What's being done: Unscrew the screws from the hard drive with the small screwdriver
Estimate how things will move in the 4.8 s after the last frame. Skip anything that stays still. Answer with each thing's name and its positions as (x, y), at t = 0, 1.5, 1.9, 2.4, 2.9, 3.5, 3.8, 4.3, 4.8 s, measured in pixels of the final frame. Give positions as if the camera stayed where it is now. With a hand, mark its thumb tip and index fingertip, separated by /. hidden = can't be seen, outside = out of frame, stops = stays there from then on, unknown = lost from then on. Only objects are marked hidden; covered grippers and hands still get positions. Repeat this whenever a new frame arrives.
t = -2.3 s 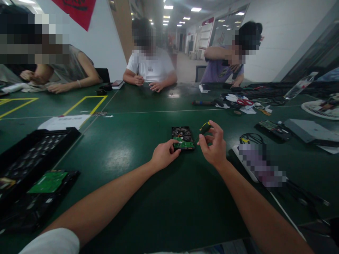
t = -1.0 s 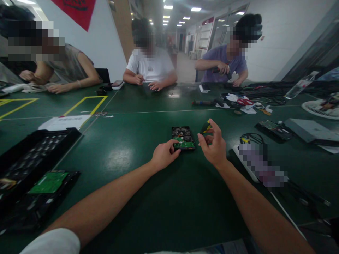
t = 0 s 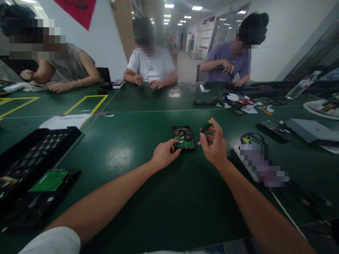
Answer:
small black and yellow screwdriver: (206, 128) (205, 129) (205, 129) (208, 130) (202, 130) (196, 126) (198, 126) (200, 129) (199, 129)
right hand: (201, 135)/(211, 119) (200, 135)/(208, 121) (201, 135)/(210, 120) (215, 128)/(211, 121) (202, 121)/(202, 125) (193, 116)/(192, 127) (195, 115)/(194, 124) (194, 121)/(198, 128) (195, 120)/(193, 126)

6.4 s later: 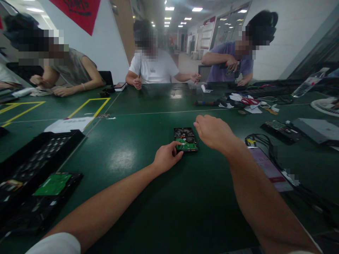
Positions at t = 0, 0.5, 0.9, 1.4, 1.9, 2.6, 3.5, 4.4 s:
right hand: (196, 124)/(198, 126) (199, 131)/(200, 130) (201, 131)/(200, 128) (202, 132)/(197, 131) (201, 134)/(198, 131) (202, 133)/(197, 131) (201, 132)/(194, 131) (204, 134)/(192, 133)

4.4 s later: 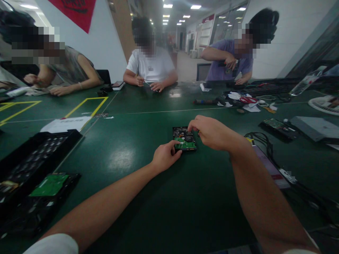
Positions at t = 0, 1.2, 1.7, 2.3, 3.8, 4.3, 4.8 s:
right hand: (202, 132)/(190, 132) (201, 131)/(196, 127) (200, 131)/(197, 128) (202, 131)/(195, 128) (199, 131)/(197, 126) (202, 132)/(194, 128) (201, 132)/(194, 128)

